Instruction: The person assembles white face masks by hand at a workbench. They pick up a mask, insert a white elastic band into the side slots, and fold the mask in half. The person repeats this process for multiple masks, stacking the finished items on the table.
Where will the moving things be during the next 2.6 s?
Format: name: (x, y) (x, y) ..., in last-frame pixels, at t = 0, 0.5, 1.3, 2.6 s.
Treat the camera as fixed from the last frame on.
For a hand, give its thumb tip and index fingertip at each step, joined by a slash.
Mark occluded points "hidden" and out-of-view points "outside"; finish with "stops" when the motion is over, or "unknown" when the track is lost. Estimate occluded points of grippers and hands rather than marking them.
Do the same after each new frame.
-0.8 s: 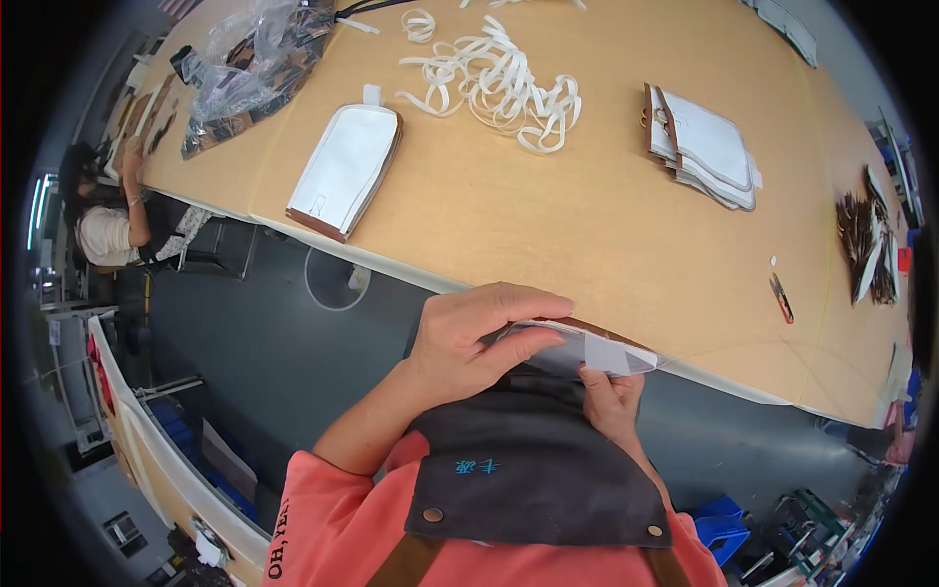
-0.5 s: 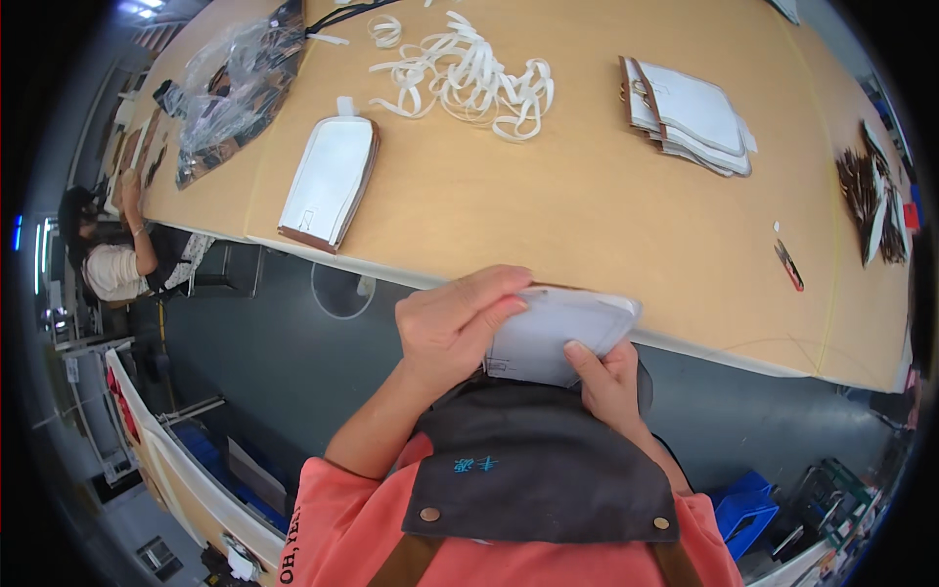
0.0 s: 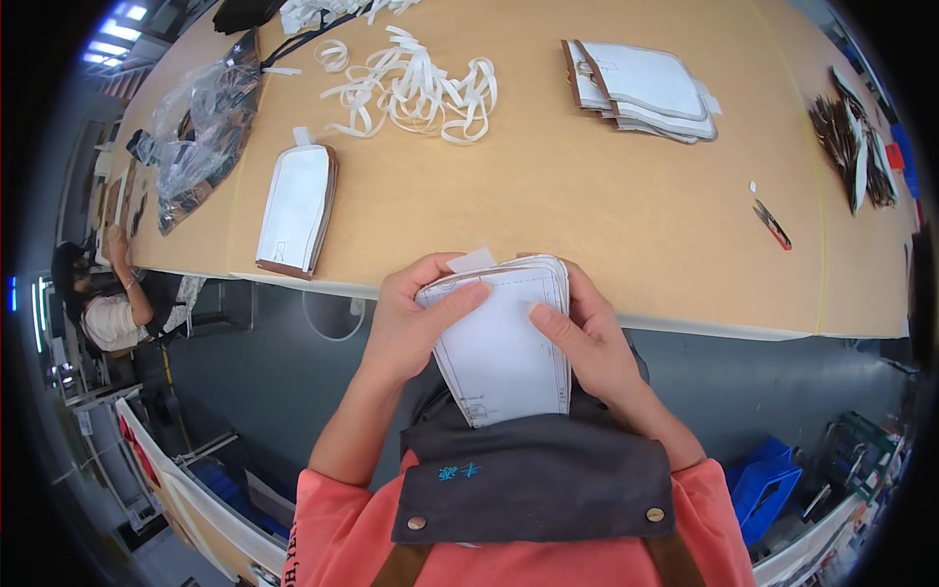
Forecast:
left hand: (480, 287)/(479, 263) (493, 312)/(500, 276) (507, 308)/(521, 264) (489, 311)/(506, 277)

